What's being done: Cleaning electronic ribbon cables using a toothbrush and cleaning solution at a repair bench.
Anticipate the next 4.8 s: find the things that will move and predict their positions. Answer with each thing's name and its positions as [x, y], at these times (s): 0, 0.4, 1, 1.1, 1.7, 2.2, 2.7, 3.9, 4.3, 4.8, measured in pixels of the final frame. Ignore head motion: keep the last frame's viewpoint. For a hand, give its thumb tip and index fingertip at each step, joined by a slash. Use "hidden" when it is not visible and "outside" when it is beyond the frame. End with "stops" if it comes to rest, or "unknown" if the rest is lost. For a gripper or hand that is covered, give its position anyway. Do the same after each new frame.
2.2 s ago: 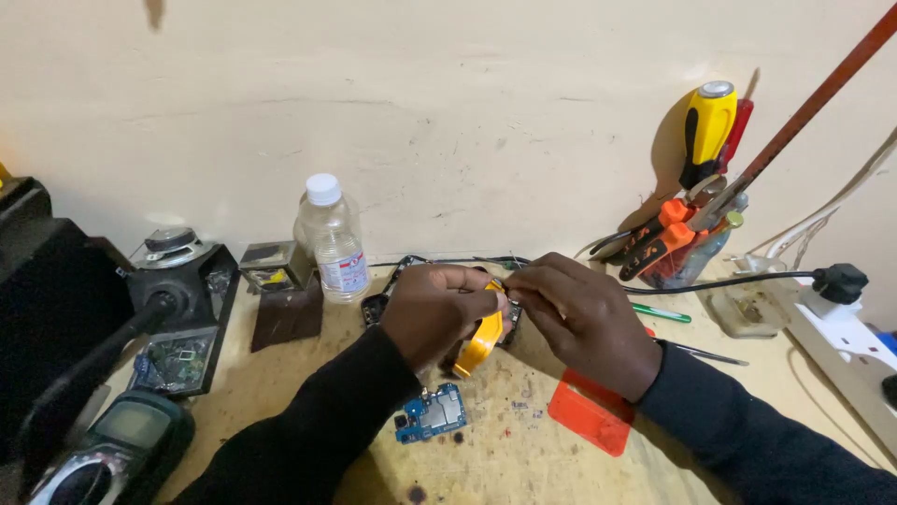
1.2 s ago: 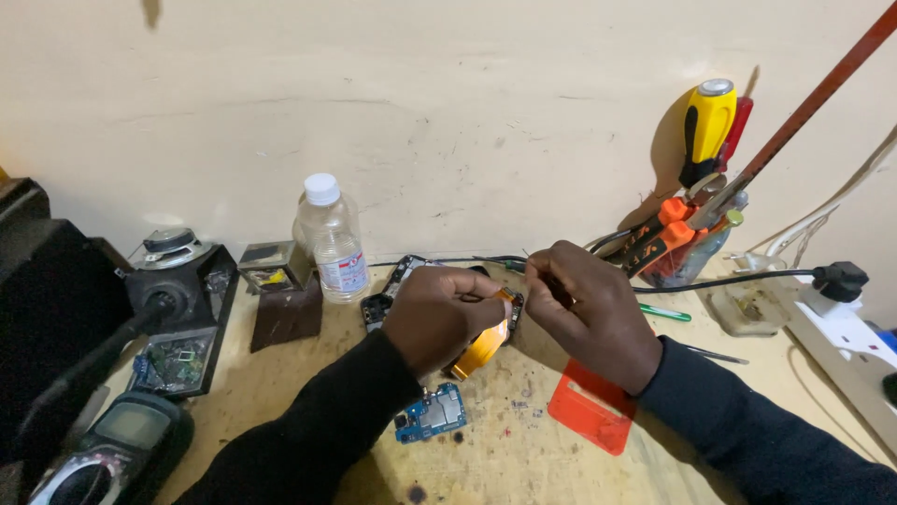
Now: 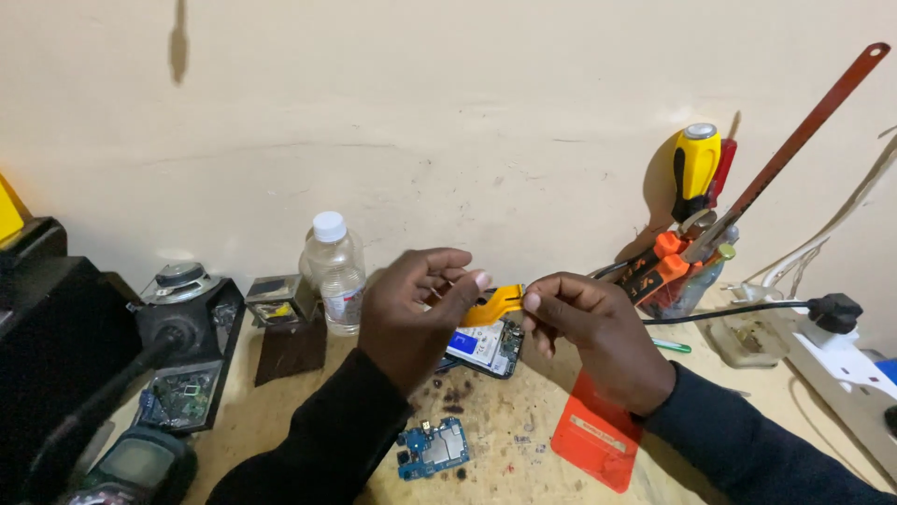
orange flex ribbon cable: [489, 307] [489, 287] [462, 305] [462, 305] [451, 291] stops
thin metal needle: [517, 284] [518, 284] [519, 283] [516, 282] [520, 274] [513, 291] [514, 299] [525, 294] [512, 308] [511, 308]
left hand: [480, 280]/[467, 262] [518, 307]/[523, 317] [503, 296]/[502, 309] [505, 300]/[507, 316] [486, 287]/[493, 307] [492, 286]/[488, 291] [485, 280]/[483, 282] [493, 286]/[482, 289] [497, 293]/[488, 294] [500, 295]/[490, 289]
right hand: [529, 297]/[520, 307] [540, 286]/[528, 295] [531, 296]/[521, 300] [524, 310]/[521, 310] [523, 323]/[512, 292] [534, 301]/[520, 293] [523, 315]/[517, 293] [544, 304]/[529, 295] [521, 313]/[518, 308] [523, 313]/[515, 308]

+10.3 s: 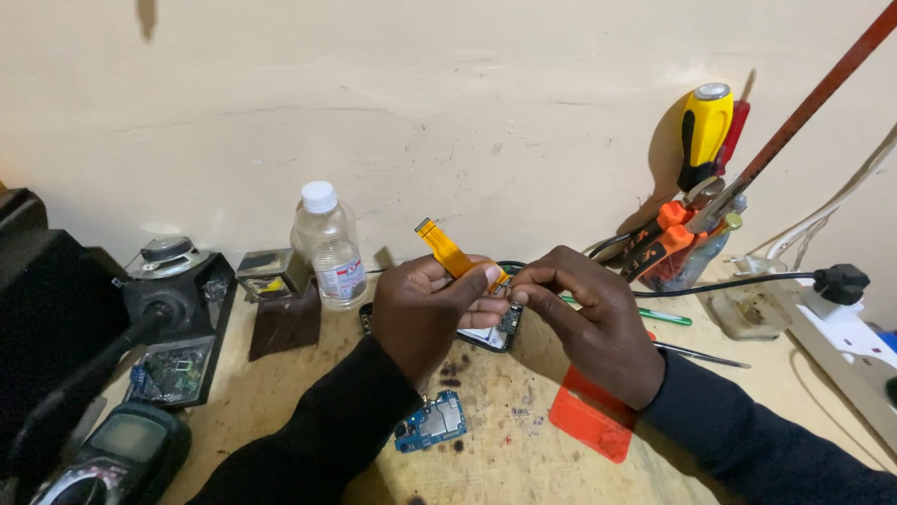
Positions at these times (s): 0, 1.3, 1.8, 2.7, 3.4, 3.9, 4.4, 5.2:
orange flex ribbon cable: [454, 260] [458, 268] [455, 268] [455, 268] [456, 269] [463, 272] [471, 282] [459, 273]
left hand: [496, 271]/[492, 268] [508, 287]/[492, 270] [502, 285]/[489, 270] [502, 286]/[490, 267] [504, 284]/[495, 266] [515, 290]/[499, 269] [504, 305]/[502, 276] [506, 290]/[495, 268]
right hand: [519, 284]/[509, 284] [526, 281]/[512, 276] [531, 286]/[516, 281] [527, 292]/[508, 282] [526, 290]/[509, 280] [514, 291]/[508, 280] [517, 301]/[515, 295] [526, 277]/[527, 291]

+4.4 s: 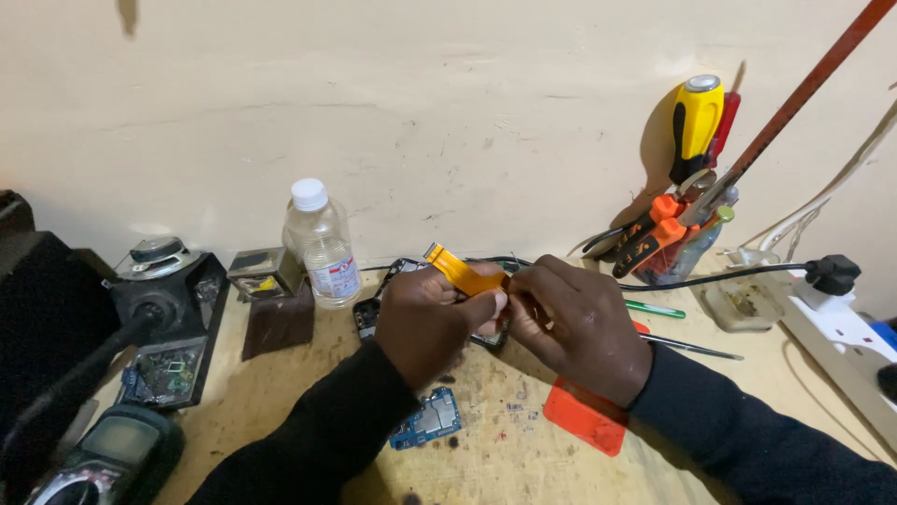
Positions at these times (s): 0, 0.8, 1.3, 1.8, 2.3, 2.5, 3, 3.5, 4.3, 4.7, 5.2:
orange flex ribbon cable: [464, 278] [452, 269] [442, 265] [450, 261] [456, 261] [456, 261] [458, 262] [458, 262] [462, 260] [461, 259] [454, 255]
left hand: [497, 300]/[495, 271] [498, 286]/[488, 263] [494, 276]/[480, 260] [491, 280]/[489, 269] [492, 286]/[492, 282] [494, 289]/[493, 286] [495, 287]/[495, 280] [498, 286]/[496, 281] [499, 286]/[500, 280] [499, 283]/[498, 275] [492, 275]/[489, 264]
right hand: [510, 296]/[508, 291] [519, 272]/[520, 286] [526, 280]/[509, 258] [517, 283]/[507, 276] [518, 282]/[506, 280] [520, 282]/[508, 283] [522, 280]/[508, 284] [522, 284]/[508, 285] [520, 288]/[504, 280] [521, 284]/[503, 278] [521, 286]/[505, 285]

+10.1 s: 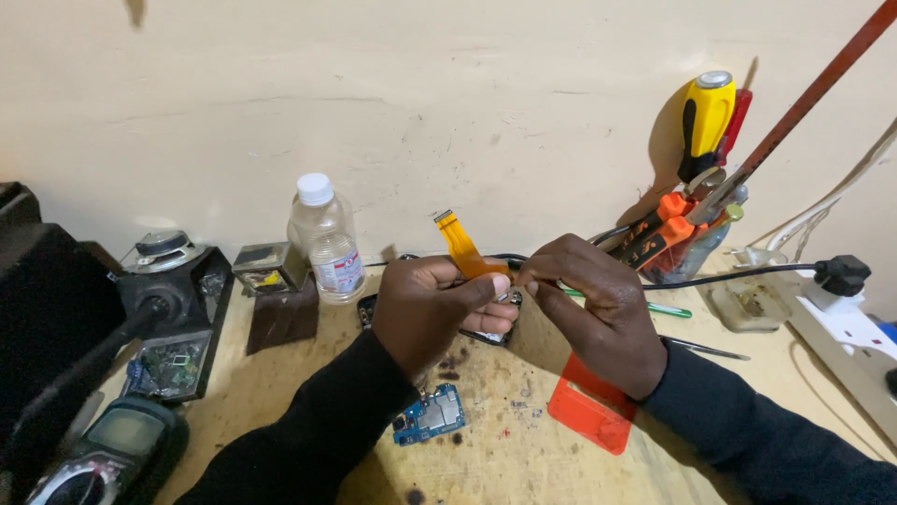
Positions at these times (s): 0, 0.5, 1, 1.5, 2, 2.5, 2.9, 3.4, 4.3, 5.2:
orange flex ribbon cable: [465, 255] [458, 250] [446, 246] [449, 247] [446, 245] [445, 246] [456, 270] [465, 279] stops
left hand: [505, 281]/[503, 273] [497, 273]/[495, 263] [487, 260]/[481, 250] [489, 263]/[486, 251] [491, 262]/[486, 250] [492, 261]/[486, 246] [500, 258]/[479, 256] [527, 274]/[499, 263] [516, 286]/[499, 286] [524, 282]/[503, 278]
right hand: [533, 276]/[517, 275] [528, 279]/[514, 269] [524, 284]/[500, 265] [526, 285]/[498, 261] [528, 292]/[500, 267] [536, 277]/[509, 258] [514, 286]/[506, 284] [519, 282]/[514, 291] [530, 276]/[518, 287] [532, 275]/[520, 285]

